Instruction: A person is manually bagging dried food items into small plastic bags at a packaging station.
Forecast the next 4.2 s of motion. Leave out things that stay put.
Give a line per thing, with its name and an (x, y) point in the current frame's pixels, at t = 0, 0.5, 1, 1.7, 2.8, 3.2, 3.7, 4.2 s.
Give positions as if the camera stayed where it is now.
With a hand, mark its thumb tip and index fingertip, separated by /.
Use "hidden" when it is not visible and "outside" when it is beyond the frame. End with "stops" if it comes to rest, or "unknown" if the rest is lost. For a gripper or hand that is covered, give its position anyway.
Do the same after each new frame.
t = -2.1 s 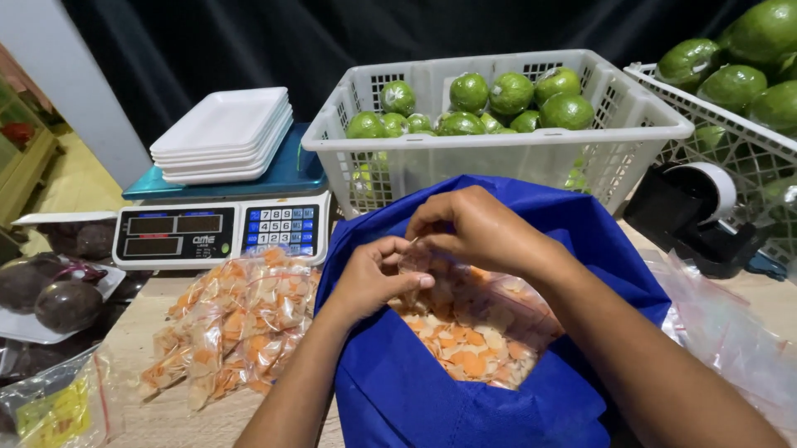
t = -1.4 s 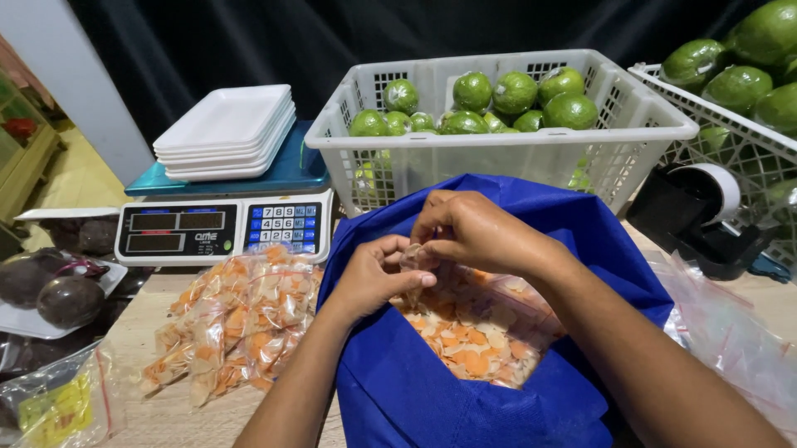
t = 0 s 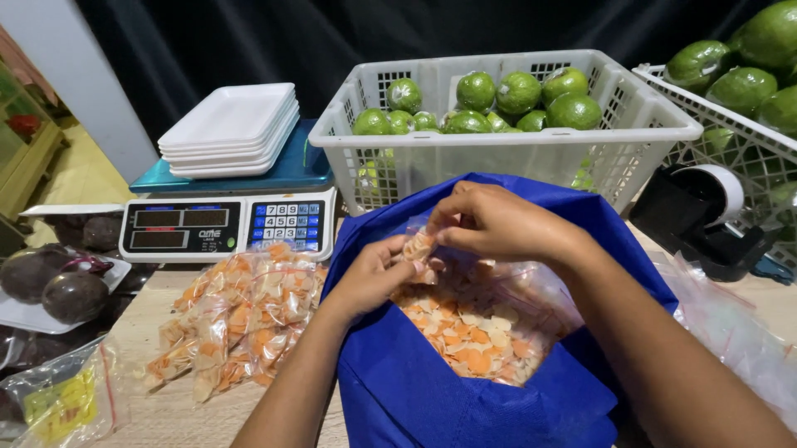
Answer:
small clear zip bag of dried flakes: (418, 249) (424, 245) (430, 250) (431, 248) (243, 206) (272, 249) (298, 252) (298, 252)
left hand: (428, 266)/(436, 240) (436, 275)/(432, 258) (439, 283)/(435, 241) (439, 280)/(435, 246) (239, 205)/(245, 212) (252, 239)/(265, 236) (294, 201)/(296, 197) (443, 289)/(448, 282)
right hand: (441, 239)/(445, 239) (449, 227)/(444, 233) (450, 220)/(440, 219) (447, 217)/(447, 220) (460, 182)/(454, 174) (461, 185)/(453, 175) (461, 225)/(463, 239) (448, 272)/(451, 254)

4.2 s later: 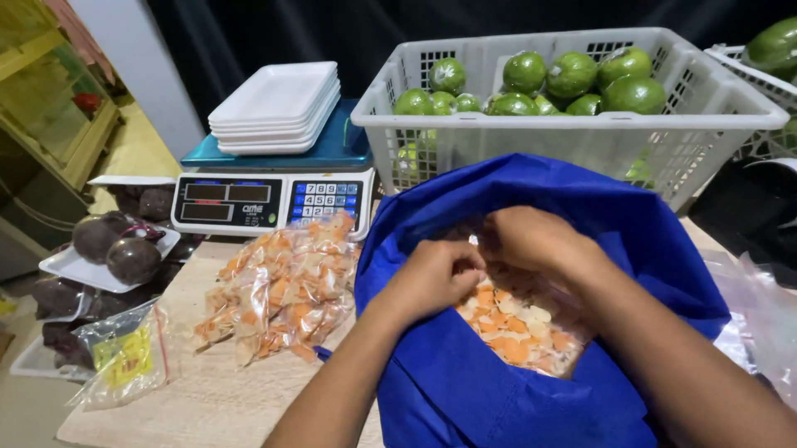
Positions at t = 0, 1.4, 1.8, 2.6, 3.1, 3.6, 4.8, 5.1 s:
small clear zip bag of dried flakes: hidden (492, 234) (484, 232) (475, 233) (474, 226) (466, 224) (476, 238) (476, 240)
left hand: (478, 277)/(483, 270) (514, 268)/(470, 237) (480, 252)/(476, 256) (468, 239)/(470, 237) (464, 225)/(469, 226) (457, 234)/(456, 227) (482, 263)/(484, 210) (499, 273)/(485, 210)
right hand: (482, 260)/(486, 242) (476, 208)/(495, 219) (489, 209)/(509, 227) (493, 226)/(502, 238) (488, 222)/(491, 232) (470, 218)/(473, 227) (483, 227)/(510, 234) (481, 230)/(508, 236)

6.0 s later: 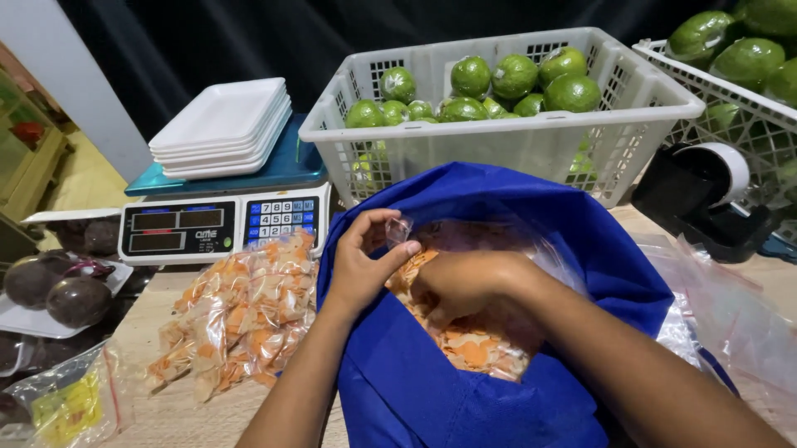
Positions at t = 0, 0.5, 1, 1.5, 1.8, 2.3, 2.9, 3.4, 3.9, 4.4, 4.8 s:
small clear zip bag of dried flakes: (396, 234) (407, 239) (420, 250) (421, 251) (421, 252) (421, 253) (422, 254) (423, 254) (422, 254) (407, 249) (398, 242)
left hand: (419, 246)/(398, 212) (429, 255)/(411, 212) (438, 265)/(425, 225) (439, 269)/(427, 230) (437, 268)/(427, 231) (439, 268)/(428, 230) (439, 271)/(430, 234) (441, 272)/(430, 228) (439, 271)/(426, 234) (422, 240)/(413, 217) (411, 231)/(400, 210)
right hand: (430, 335)/(434, 312) (433, 252)/(435, 253) (425, 219)/(423, 213) (422, 219)/(421, 216) (430, 224)/(426, 221) (433, 226)/(423, 221) (432, 231)/(414, 232) (429, 238)/(418, 230) (430, 239)/(417, 235) (451, 263)/(455, 267) (437, 336)/(435, 318)

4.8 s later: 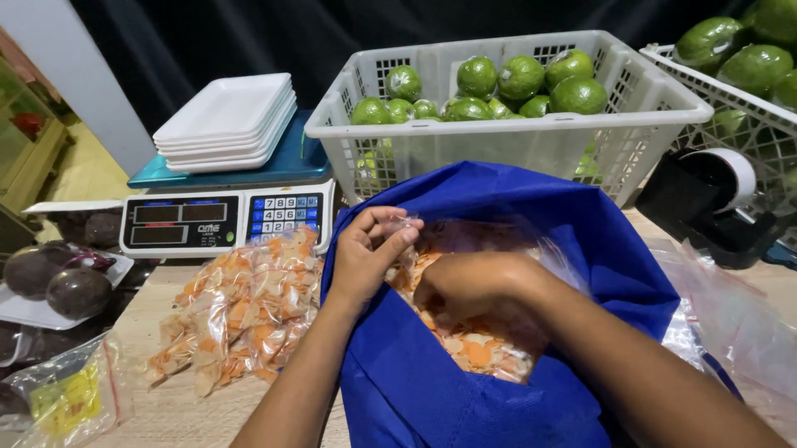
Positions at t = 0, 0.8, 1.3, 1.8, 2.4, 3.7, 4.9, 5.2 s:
small clear zip bag of dried flakes: (403, 241) (422, 248) (420, 253) (422, 253) (424, 255) (410, 245) (419, 248) (419, 249)
left hand: (417, 231)/(406, 209) (440, 260)/(427, 221) (437, 263)/(428, 225) (438, 265)/(431, 228) (440, 267)/(433, 231) (418, 236)/(413, 213) (437, 263)/(431, 224) (439, 264)/(433, 226)
right hand: (441, 337)/(439, 319) (429, 223)/(417, 214) (428, 229)/(413, 217) (426, 236)/(422, 224) (418, 235)/(425, 226) (450, 298)/(448, 288) (432, 230)/(422, 227) (431, 225)/(423, 224)

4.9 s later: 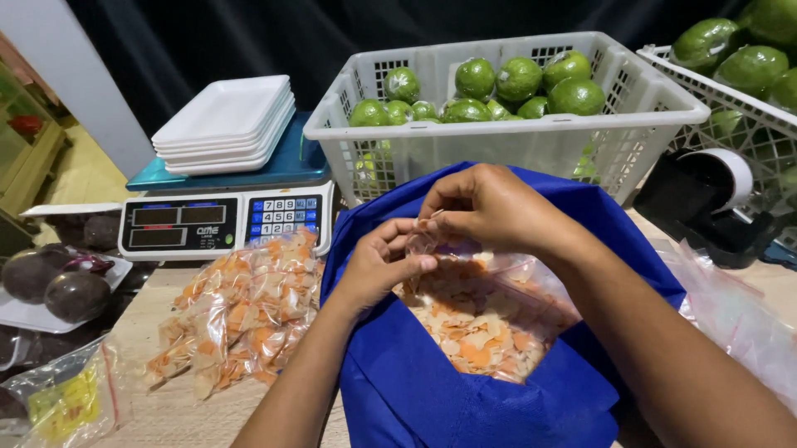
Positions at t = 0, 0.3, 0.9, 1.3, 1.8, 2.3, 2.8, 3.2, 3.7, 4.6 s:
small clear zip bag of dried flakes: (420, 249) (420, 250) (421, 250) (422, 252) (424, 254) (420, 261) (421, 257) (404, 240) (405, 247) (431, 266)
left hand: (437, 264)/(431, 225) (439, 264)/(433, 227) (437, 263)/(431, 226) (437, 267)/(433, 229) (439, 266)/(434, 235) (437, 269)/(435, 232) (436, 264)/(435, 238) (415, 236)/(411, 213) (413, 233)/(411, 220) (444, 279)/(443, 248)
right hand: (433, 231)/(423, 228) (432, 226)/(424, 224) (435, 232)/(429, 230) (433, 240)/(428, 228) (431, 232)/(418, 227) (434, 276)/(428, 280) (436, 251)/(427, 254) (449, 275)/(449, 272) (444, 353)/(443, 344) (448, 244)/(439, 252)

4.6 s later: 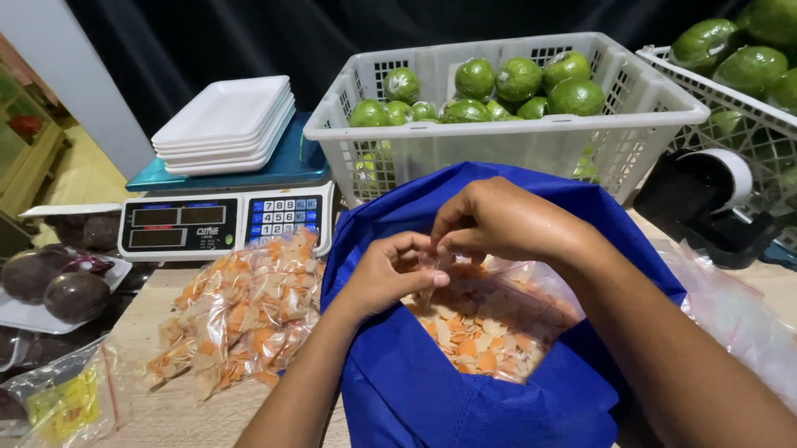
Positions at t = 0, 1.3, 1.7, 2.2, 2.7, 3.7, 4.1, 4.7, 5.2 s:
small clear zip bag of dried flakes: (431, 266) (414, 251) (417, 254) (428, 253) (428, 256) (428, 249) (439, 247) (458, 249) (417, 224)
left hand: (443, 279)/(443, 249) (422, 237)/(426, 225) (423, 244)/(423, 227) (433, 266)/(431, 245) (433, 265)/(432, 247) (445, 276)/(448, 239) (456, 278)/(455, 254) (445, 254)/(447, 250) (400, 215)/(412, 213)
right hand: (448, 245)/(439, 252) (442, 352)/(437, 337) (439, 295)/(439, 299) (426, 226)/(421, 221) (427, 231)/(421, 229) (433, 226)/(439, 227) (487, 258)/(481, 248) (482, 306)/(471, 292) (483, 307)/(474, 299)

